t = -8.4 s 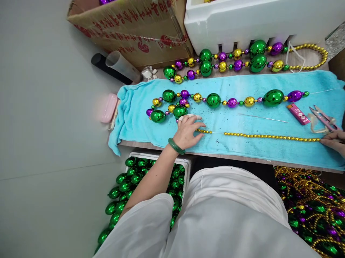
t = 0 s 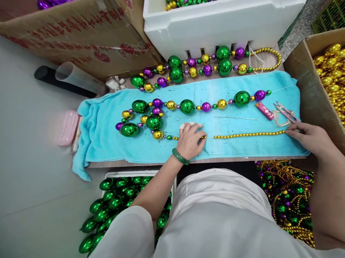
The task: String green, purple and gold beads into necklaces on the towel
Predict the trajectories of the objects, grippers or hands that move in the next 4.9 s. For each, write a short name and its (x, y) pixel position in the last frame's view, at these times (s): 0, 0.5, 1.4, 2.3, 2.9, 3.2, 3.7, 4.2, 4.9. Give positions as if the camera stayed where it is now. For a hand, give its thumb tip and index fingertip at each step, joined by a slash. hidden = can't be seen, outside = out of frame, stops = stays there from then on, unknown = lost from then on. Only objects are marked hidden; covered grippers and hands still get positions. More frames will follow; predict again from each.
green, purple and gold bead necklace: (171, 110) (171, 109) (173, 108) (175, 106) (176, 105) (177, 105) (179, 104) (181, 105) (183, 104)
left hand: (205, 139)/(206, 138) (219, 140)/(220, 137) (216, 138)/(216, 134) (239, 136)/(238, 134) (245, 135)/(244, 132) (230, 135)/(230, 133) (229, 135)/(230, 132) (254, 134)/(252, 132) (254, 133)/(253, 132)

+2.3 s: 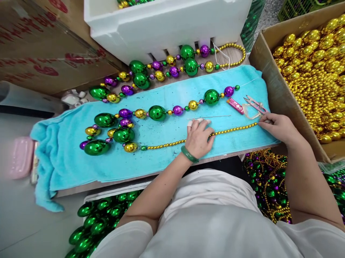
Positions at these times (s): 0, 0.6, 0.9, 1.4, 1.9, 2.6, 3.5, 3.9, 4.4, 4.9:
green, purple and gold bead necklace: (141, 117) (141, 116) (141, 116) (142, 114) (144, 115) (145, 114) (146, 112) (144, 113) (140, 114) (139, 114)
left hand: (214, 137)/(213, 134) (220, 135)/(219, 132) (205, 137)/(206, 135) (205, 137)/(205, 134) (228, 132)/(227, 130) (228, 131)/(228, 130) (237, 127)/(236, 129) (226, 126)/(224, 127) (217, 129)/(214, 132) (194, 125)/(195, 127)
right hand: (260, 124)/(260, 125) (260, 124)/(260, 126) (261, 124)/(261, 125) (260, 123)/(260, 125) (261, 123)/(261, 125) (262, 123)/(260, 124) (261, 122)/(260, 123) (254, 125)/(251, 125) (224, 133)/(219, 133) (249, 122)/(247, 123)

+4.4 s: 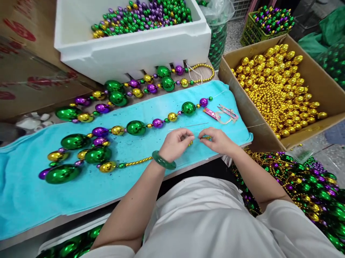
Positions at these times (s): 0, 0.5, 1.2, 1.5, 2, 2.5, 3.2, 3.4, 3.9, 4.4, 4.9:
green, purple and gold bead necklace: (117, 132) (116, 132) (140, 125) (140, 124) (114, 132) (112, 132) (113, 135) stops
pink thread snips: (227, 113) (227, 113) (227, 113) (227, 113) (226, 112) (224, 110) (221, 137) (208, 149) (205, 151) stops
left hand: (194, 137)/(193, 140) (174, 137)/(176, 138) (195, 131)/(193, 132) (184, 131)/(182, 131) (191, 136)/(190, 138) (192, 139)/(191, 140) (190, 136)/(192, 136) (191, 137)/(193, 137) (193, 141)/(195, 141) stops
right hand: (202, 140)/(198, 140) (224, 128)/(222, 129) (238, 124)/(236, 125) (277, 101)/(276, 101) (211, 109)/(208, 111) (222, 105)/(224, 104) (214, 126)/(215, 119) (200, 146)/(200, 147) (197, 143)/(195, 149) (194, 143)/(196, 148) (194, 143)/(196, 149)

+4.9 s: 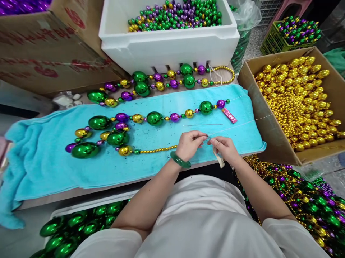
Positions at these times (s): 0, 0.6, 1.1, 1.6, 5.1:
green, purple and gold bead necklace: (137, 120) (139, 116) (135, 119) (84, 138) (49, 148)
pink thread snips: (216, 149) (210, 141) (216, 147) stops
left hand: (207, 137)/(208, 137) (201, 132)/(201, 132) (173, 120)/(173, 119) unknown
right hand: (210, 140)/(209, 147) (207, 141)/(212, 139) (233, 100)/(231, 101) outside unknown

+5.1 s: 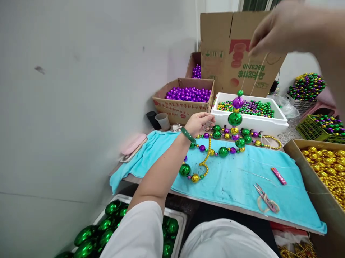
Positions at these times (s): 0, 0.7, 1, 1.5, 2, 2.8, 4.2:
green, purple and gold bead necklace: (218, 151) (230, 151) (232, 156) (232, 159) (233, 160) (224, 148) (219, 148)
pink thread snips: (266, 200) (266, 200) (266, 200) (263, 191) (277, 181) (253, 163) (265, 167)
left hand: (214, 117)/(213, 119) (244, 128)/(243, 129) (249, 142)/(246, 143) (247, 151)/(243, 151) (246, 150)/(243, 151) (249, 151)/(246, 151) (250, 156)/(250, 159)
right hand: (249, 32)/(248, 59) (254, 124)/(255, 122) (285, 123)/(285, 123) (267, 194)/(269, 190) (276, 186)/(271, 180) (256, 158)/(246, 162) (261, 159)/(259, 164)

